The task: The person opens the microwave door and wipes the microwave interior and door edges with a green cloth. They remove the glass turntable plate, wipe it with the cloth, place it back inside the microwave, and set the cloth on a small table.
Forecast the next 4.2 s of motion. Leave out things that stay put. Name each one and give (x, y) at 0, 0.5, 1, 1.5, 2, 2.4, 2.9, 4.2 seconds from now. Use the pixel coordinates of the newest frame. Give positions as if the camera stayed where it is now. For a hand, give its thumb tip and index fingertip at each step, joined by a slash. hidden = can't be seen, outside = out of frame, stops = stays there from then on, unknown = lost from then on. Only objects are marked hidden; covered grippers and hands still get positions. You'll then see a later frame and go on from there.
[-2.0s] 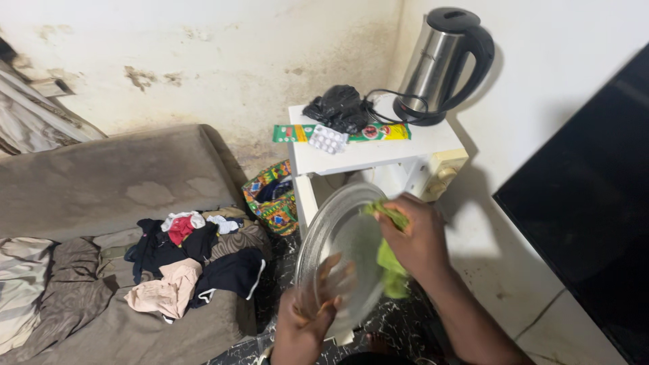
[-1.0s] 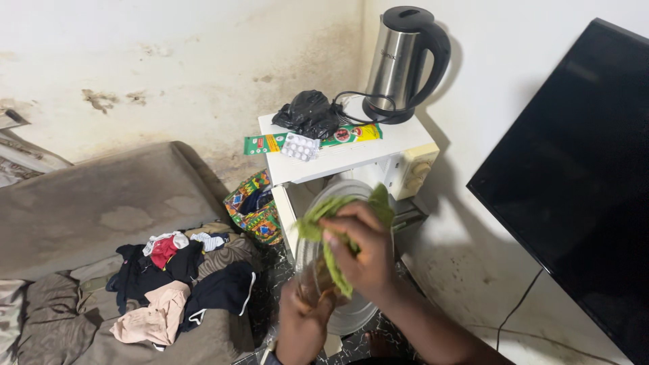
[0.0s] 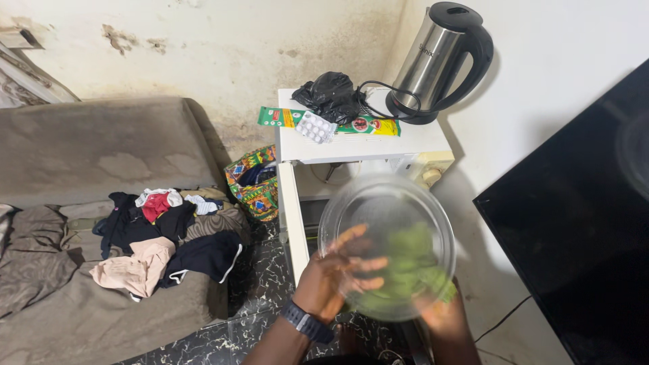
round glass turntable plate: (386, 246) (422, 281) (418, 243) (379, 230) (349, 183) (343, 175) (355, 173) (356, 169)
green cloth: (408, 269) (404, 283) (383, 262) (344, 228) (345, 250) (345, 247) (346, 246) (349, 242)
left hand: (353, 259)/(366, 228) (372, 276)/(391, 259) (370, 223)/(379, 234) (336, 264)/(345, 245) (345, 273)/(340, 268) (346, 270)/(340, 266) (346, 269)/(340, 266) (347, 262)/(341, 259)
right hand: (434, 271)/(413, 258) (451, 260)/(447, 239) (447, 258)/(444, 249) (405, 238)/(398, 239) (364, 182)/(363, 184) (356, 159)/(353, 163) (349, 170)/(352, 174) (338, 189)/(334, 175)

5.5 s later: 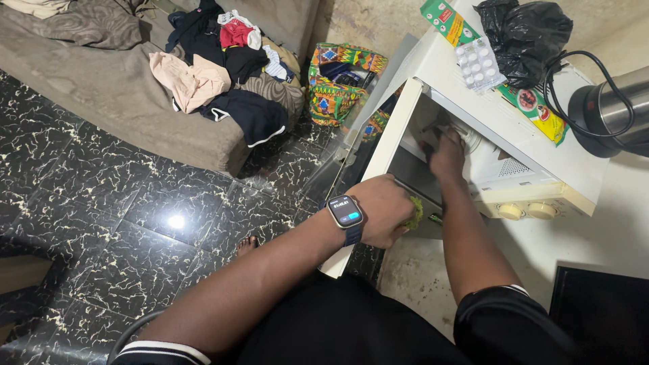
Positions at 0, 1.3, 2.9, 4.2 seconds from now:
green cloth: (414, 212) (417, 215) (438, 187) outside
right hand: (421, 145)/(434, 128) (439, 145)/(458, 132) (451, 179)/(455, 159) outside

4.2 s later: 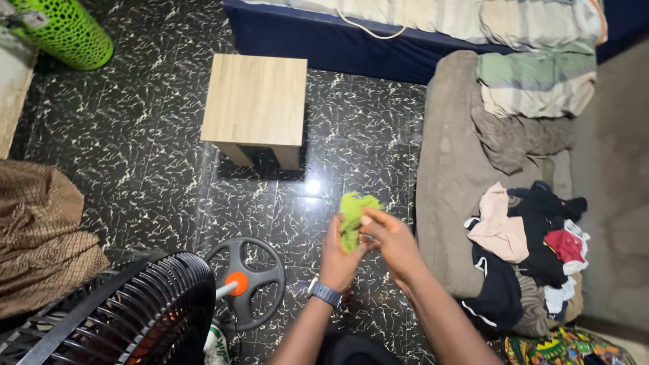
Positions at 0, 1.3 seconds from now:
left hand: (363, 239)/(350, 218) outside
right hand: (366, 220)/(361, 213) outside

